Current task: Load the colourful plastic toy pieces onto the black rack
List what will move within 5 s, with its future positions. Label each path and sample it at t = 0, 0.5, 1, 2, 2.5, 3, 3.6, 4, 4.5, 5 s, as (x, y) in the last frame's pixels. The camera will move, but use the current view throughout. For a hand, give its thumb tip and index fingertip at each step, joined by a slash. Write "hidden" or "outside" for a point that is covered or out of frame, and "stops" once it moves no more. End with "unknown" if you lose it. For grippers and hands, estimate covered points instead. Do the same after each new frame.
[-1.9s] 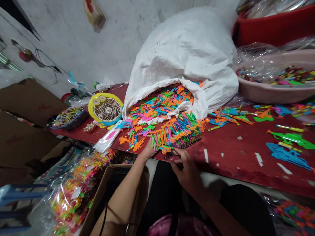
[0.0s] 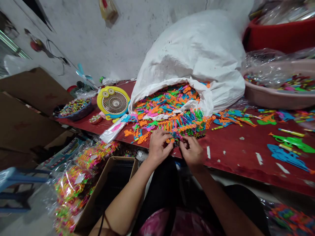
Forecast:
black rack loaded with colourful toy pieces: (182, 126) (181, 126) (181, 127) (177, 126) (175, 127) (175, 125) (175, 126) (180, 126) stops
left hand: (172, 141)/(173, 139) (171, 142)/(173, 139) (170, 139)/(172, 136) (177, 130)/(176, 129) (172, 137)/(171, 133) (173, 132)/(173, 133) (172, 136)/(171, 129) (172, 145)/(171, 142) (175, 142)/(173, 141) (175, 141)/(173, 140)
right hand: (182, 142)/(181, 139) (180, 142)/(180, 140) (180, 142)/(180, 139) (179, 132)/(176, 126) (177, 129)/(174, 125) (178, 129)/(174, 127) (183, 136)/(178, 126) (178, 142)/(178, 139) (177, 139)/(178, 139) (177, 139)/(178, 138)

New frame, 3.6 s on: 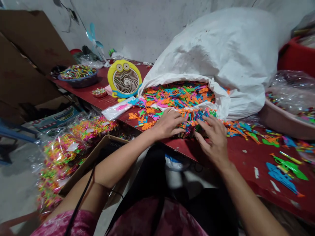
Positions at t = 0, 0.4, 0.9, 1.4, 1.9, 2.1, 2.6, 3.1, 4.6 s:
black rack loaded with colourful toy pieces: (192, 122) (192, 124) (191, 122) (191, 121) (195, 124) (198, 124) (209, 130) (215, 129) (210, 129)
left hand: (186, 131)/(186, 124) (178, 140)/(177, 136) (180, 138)/(178, 136) (181, 136)/(179, 135) (184, 139)/(183, 138) (193, 146)/(192, 143) (205, 160)/(206, 160) (207, 164)/(211, 162) (195, 135)/(196, 132)
right hand: (197, 134)/(197, 123) (187, 138)/(186, 136) (186, 136)/(186, 135) (185, 135)/(186, 134) (189, 138)/(190, 135) (199, 139)/(200, 137) (211, 145)/(217, 142) (216, 143)/(216, 144) (213, 148)/(212, 147)

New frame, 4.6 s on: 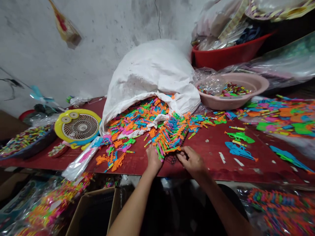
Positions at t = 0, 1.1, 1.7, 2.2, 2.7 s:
black rack loaded with colourful toy pieces: (171, 136) (177, 133) (177, 132) (177, 131) (174, 133)
left hand: (163, 148)/(164, 144) (178, 142)/(171, 138) (171, 140)/(167, 145) (172, 139)/(166, 141) (164, 139)/(161, 143)
right hand: (180, 154)/(179, 153) (185, 152)/(181, 148) (177, 151)/(174, 148) (175, 153)/(172, 151) (182, 152)/(179, 150)

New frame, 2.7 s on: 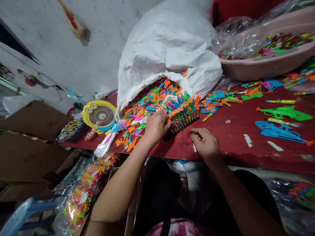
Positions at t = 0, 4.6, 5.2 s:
black rack loaded with colourful toy pieces: (182, 113) (177, 120) (177, 120)
left hand: (171, 121)/(168, 125) (171, 134)/(167, 136) (179, 139)/(180, 140)
right hand: (193, 134)/(189, 132) (190, 124)/(195, 119) (197, 132)/(201, 123)

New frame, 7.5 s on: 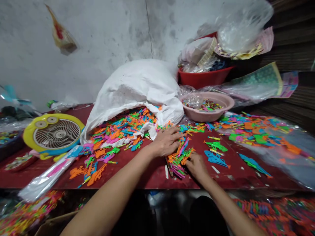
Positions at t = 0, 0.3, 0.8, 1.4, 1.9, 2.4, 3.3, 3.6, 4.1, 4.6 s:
black rack loaded with colourful toy pieces: (177, 153) (177, 155) (176, 157) (177, 155) (163, 160) (161, 160) (160, 160) (159, 158) (161, 158) (164, 159)
pink plastic toy piece: hidden hidden hidden hidden hidden (172, 154) (192, 137) stops
bunch of green and orange toy pieces: hidden hidden hidden hidden hidden hidden (172, 158) (172, 158) (175, 160) (189, 132)
left hand: (181, 141)/(186, 135) (179, 141)/(184, 137) (177, 141)/(183, 136) (176, 142)/(181, 138) (168, 147)/(175, 145) (169, 148)/(176, 144) (172, 149)/(176, 142) (170, 148)/(176, 142) stops
right hand: (184, 158)/(183, 162) (185, 156)/(185, 160) (184, 157)/(184, 161) (185, 155)/(183, 157) (179, 161)/(176, 159) (176, 148)/(177, 150) unknown

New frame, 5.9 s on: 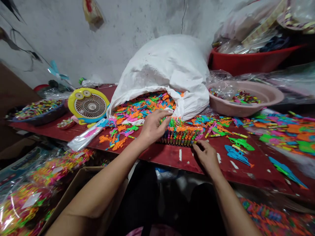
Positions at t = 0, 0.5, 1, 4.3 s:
black rack loaded with colourful toy pieces: (178, 133) (179, 133) (179, 133) (182, 139)
right hand: (194, 144)/(193, 142) (194, 145)/(194, 142) (194, 145)/(193, 144) (208, 138)/(212, 136)

